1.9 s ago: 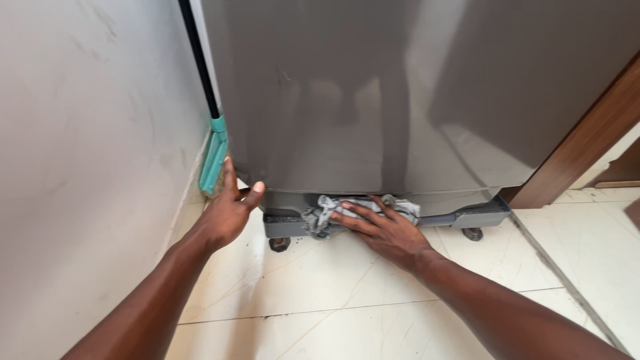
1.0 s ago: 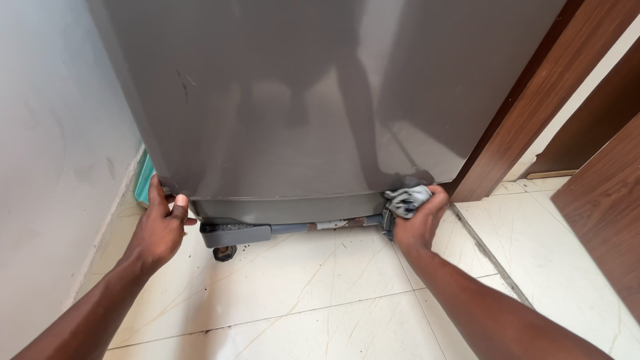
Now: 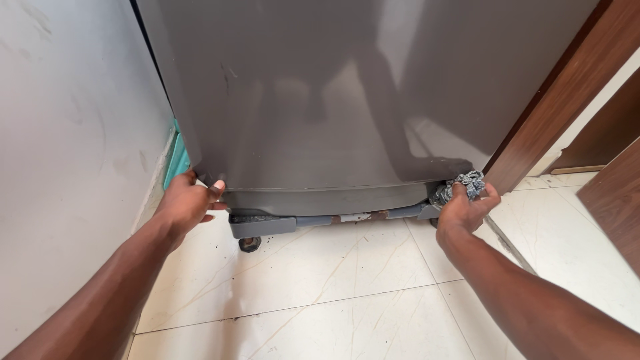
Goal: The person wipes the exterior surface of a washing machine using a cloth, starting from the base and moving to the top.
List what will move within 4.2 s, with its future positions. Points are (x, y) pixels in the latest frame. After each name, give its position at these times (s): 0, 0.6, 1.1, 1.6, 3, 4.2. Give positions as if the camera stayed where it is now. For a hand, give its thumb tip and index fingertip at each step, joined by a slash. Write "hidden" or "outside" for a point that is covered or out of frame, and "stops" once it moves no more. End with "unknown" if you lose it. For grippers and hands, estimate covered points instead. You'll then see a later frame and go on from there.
grey and white cloth: (462, 188) (377, 193) (289, 203) (221, 201) (309, 202) (459, 196)
left hand: (220, 183)/(212, 177) (223, 180)/(211, 174) (229, 182)/(204, 173) (212, 187)/(198, 173) (259, 185)/(169, 145) (260, 193)/(179, 189)
right hand: (456, 187)/(483, 187) (359, 200)/(389, 202) (262, 207)/(300, 204) (230, 250)/(219, 237) (337, 227)/(302, 219) (461, 202)/(480, 181)

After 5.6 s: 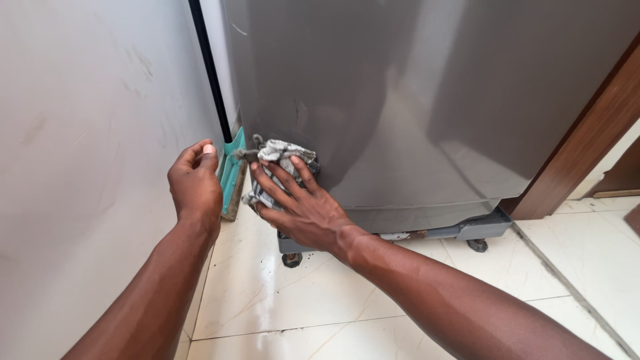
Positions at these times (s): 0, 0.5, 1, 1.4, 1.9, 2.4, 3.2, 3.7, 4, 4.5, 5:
grey and white cloth: (280, 165) (365, 185) (338, 174) (271, 176) (395, 184) (531, 153) (275, 168) (459, 120) (559, 105) (412, 32) (253, 110)
left hand: (208, 148)/(210, 144) (271, 155)/(221, 138) (247, 136)/(219, 143) (250, 127)/(225, 135) (278, 139)/(210, 109) (278, 146)/(208, 114) (225, 115)/(224, 105) (257, 96)/(194, 62) (253, 86)/(195, 60) (236, 75)/(199, 66) outside
right hand: (279, 217)/(263, 207) (380, 222)/(346, 219) (317, 225)/(301, 199) (274, 227)/(257, 219) (395, 232)/(371, 213) (518, 162)/(551, 142) (266, 214)/(240, 197) (417, 146)/(438, 108) (540, 119)/(578, 90) (355, 73)/(364, 21) (243, 177)/(215, 151)

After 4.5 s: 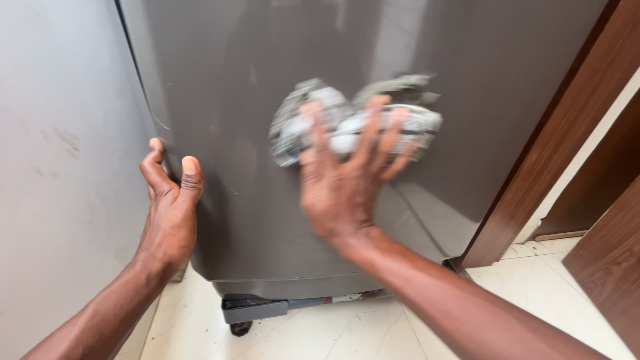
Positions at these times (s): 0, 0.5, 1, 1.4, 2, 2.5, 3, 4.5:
grey and white cloth: (355, 123) (212, 182) (465, 96) (515, 166) outside outside (496, 0) (267, 59)
left hand: (190, 165)/(157, 144) (134, 66)/(131, 52) (222, 71)/(121, 11) (227, 67)/(132, 18) (140, 37)/(119, 9) outside (226, 31)/outside outside
right hand: (307, 154)/(312, 114) (200, 250)/(172, 224) (416, 124)/(444, 81) (525, 152)/(528, 173) (213, 27)/outside (202, 106)/(162, 52) (421, 34)/outside (210, 147)/(182, 101)

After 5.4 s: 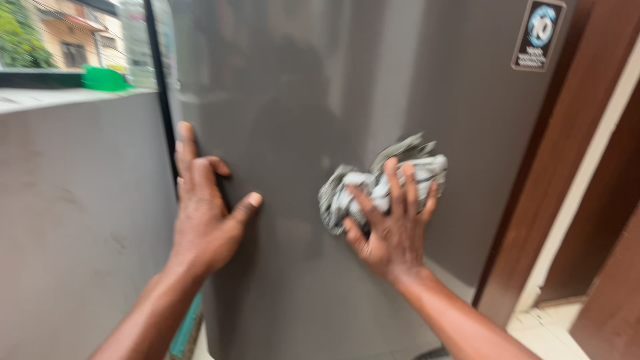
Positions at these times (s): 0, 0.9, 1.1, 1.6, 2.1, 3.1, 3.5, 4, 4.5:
grey and white cloth: (383, 187) (446, 174) (391, 167) (261, 208) (380, 212) (398, 234) (304, 239) (255, 293) (373, 267)
left hand: (254, 197)/(223, 177) (250, 199)/(197, 140) (240, 190)/(201, 141) (223, 179)/(200, 143) (251, 227)/(200, 174) (243, 228)/(203, 177) (203, 222)/(201, 206) (239, 248)/(192, 205) (229, 248)/(209, 207)
right hand: (345, 220)/(350, 186) (415, 165)/(451, 150) (350, 168)/(379, 140) (216, 279)/(202, 255) (346, 243)/(355, 212) (365, 232)/(400, 215) (266, 274)/(261, 245) outside/(214, 350) (343, 302)/(338, 277)

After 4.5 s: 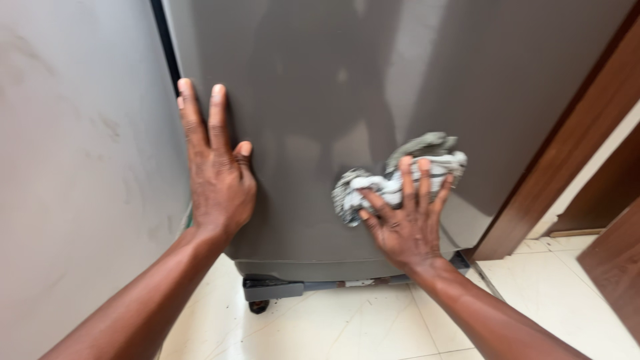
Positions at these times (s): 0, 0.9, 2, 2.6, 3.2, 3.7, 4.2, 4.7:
grey and white cloth: (398, 180) (451, 169) (308, 225) (472, 210) (448, 253) (354, 261) (236, 286) (287, 274)
left hand: (241, 144)/(217, 86) (240, 174)/(199, 135) (275, 190)/(198, 143) (270, 192)/(195, 149) (281, 194)/(204, 167) (277, 210)/(215, 190) (278, 210)/(223, 192) (279, 211)/(214, 189)
right hand: (361, 214)/(359, 188) (417, 171)/(456, 152) (309, 271)/(282, 260) (438, 228)/(459, 198) (438, 252)/(441, 258) (335, 257)/(349, 257) (254, 309)/(237, 295) (299, 294)/(291, 279)

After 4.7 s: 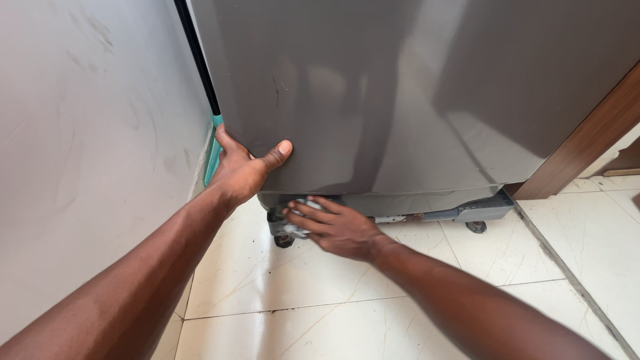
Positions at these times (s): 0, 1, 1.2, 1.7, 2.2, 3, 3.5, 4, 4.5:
grey and white cloth: (299, 218) (544, 203) (492, 189) (373, 204) (306, 212) (281, 44) (242, 186) (228, 195) (230, 198)
left hand: (289, 146)/(217, 122) (275, 140)/(202, 92) (274, 135)/(211, 90) (275, 133)/(208, 87) (277, 134)/(206, 92) (128, 24)/(184, 49) (211, 33)/(159, 22) (261, 59)/(164, 18) (268, 69)/(182, 12)
right hand: (311, 239)/(304, 223) (538, 210)/(560, 211) (472, 193)/(482, 197) (345, 205)/(364, 211) (292, 223)/(308, 202) (274, 116)/(234, 89) (289, 241)/(278, 224) (273, 239)/(232, 224) (265, 241)/(224, 239)

